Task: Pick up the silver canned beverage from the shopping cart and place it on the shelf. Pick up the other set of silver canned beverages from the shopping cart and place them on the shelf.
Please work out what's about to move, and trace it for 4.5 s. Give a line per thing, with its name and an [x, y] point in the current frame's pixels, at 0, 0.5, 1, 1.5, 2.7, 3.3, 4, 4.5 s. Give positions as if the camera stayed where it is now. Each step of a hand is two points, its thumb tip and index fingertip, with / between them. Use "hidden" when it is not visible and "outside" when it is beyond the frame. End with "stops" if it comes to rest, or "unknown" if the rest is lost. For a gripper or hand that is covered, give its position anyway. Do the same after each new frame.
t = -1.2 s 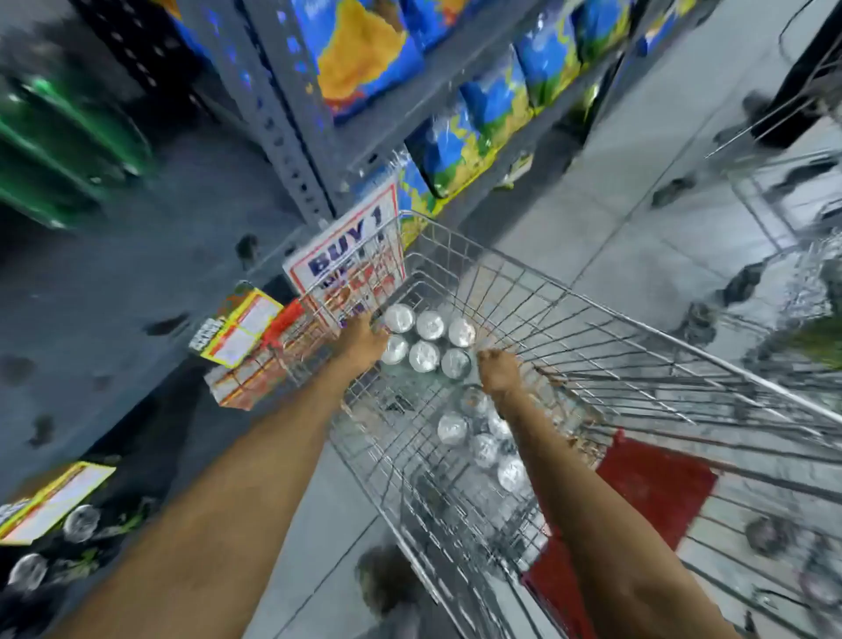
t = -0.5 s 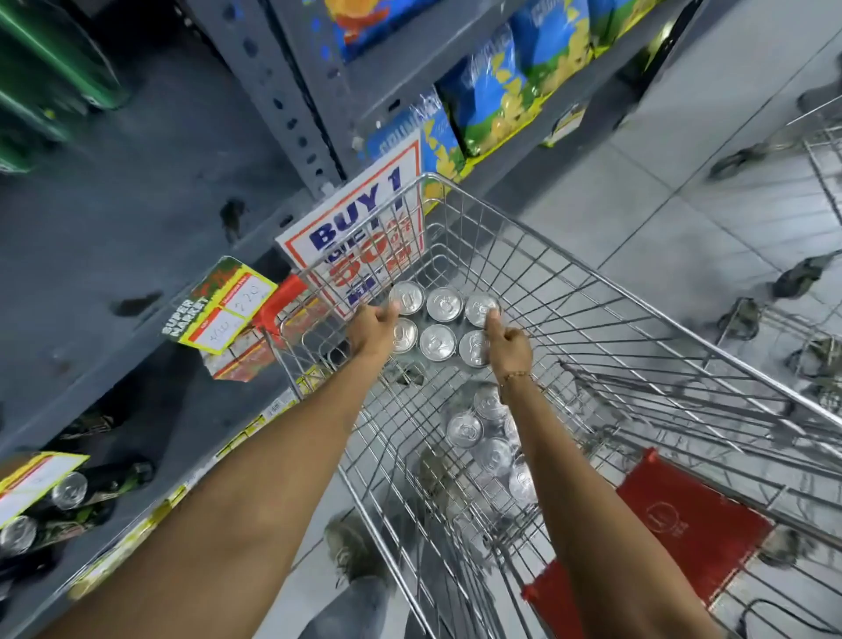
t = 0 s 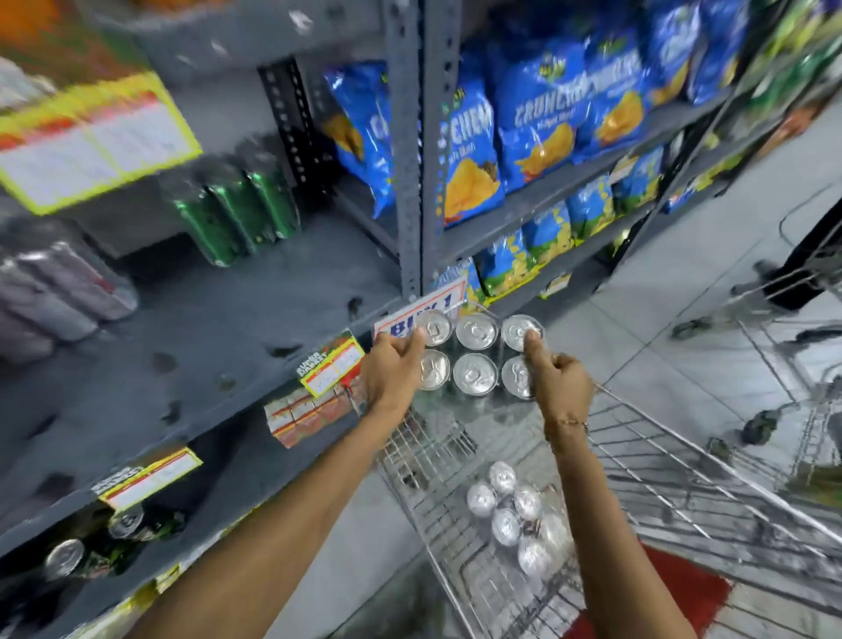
six-pack of green cans: [474, 360] [288, 304] [263, 279] [268, 276] hidden [262, 280] stops
six-pack of silver Diet Coke cans: [518, 519] [518, 519] [518, 519] [518, 519] [518, 513] [465, 395] outside outside
left hand: [421, 326]/[414, 356] [196, 272]/[188, 333] [186, 259]/[195, 310] [196, 277]/[195, 292] [490, 482]/[477, 492] [416, 362]/[409, 395] outside outside
right hand: [531, 328]/[530, 377] [336, 232]/[373, 274] [288, 214]/[326, 238] [337, 224]/[341, 243] [549, 523]/[547, 552] [515, 360]/[540, 398] [46, 334]/[104, 358] [13, 321]/[65, 330]

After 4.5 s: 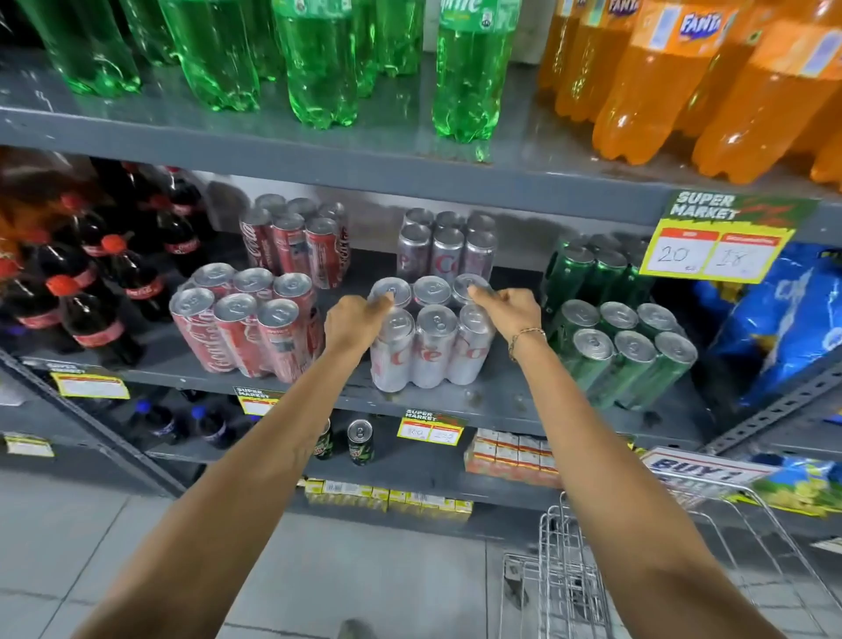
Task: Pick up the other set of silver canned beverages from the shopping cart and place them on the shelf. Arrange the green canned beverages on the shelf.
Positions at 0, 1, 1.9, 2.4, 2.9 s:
six-pack of green cans: [618, 353] [618, 353] [618, 353] [618, 353] [632, 364]
left hand: [388, 288]/[373, 320] [375, 331]/[399, 337] [445, 413]/[465, 436] [561, 337]/[564, 341] [566, 347]/[579, 354]
right hand: [469, 286]/[497, 311] [495, 343]/[466, 346] [625, 427]/[589, 435] [712, 334]/[671, 341] [700, 362]/[657, 364]

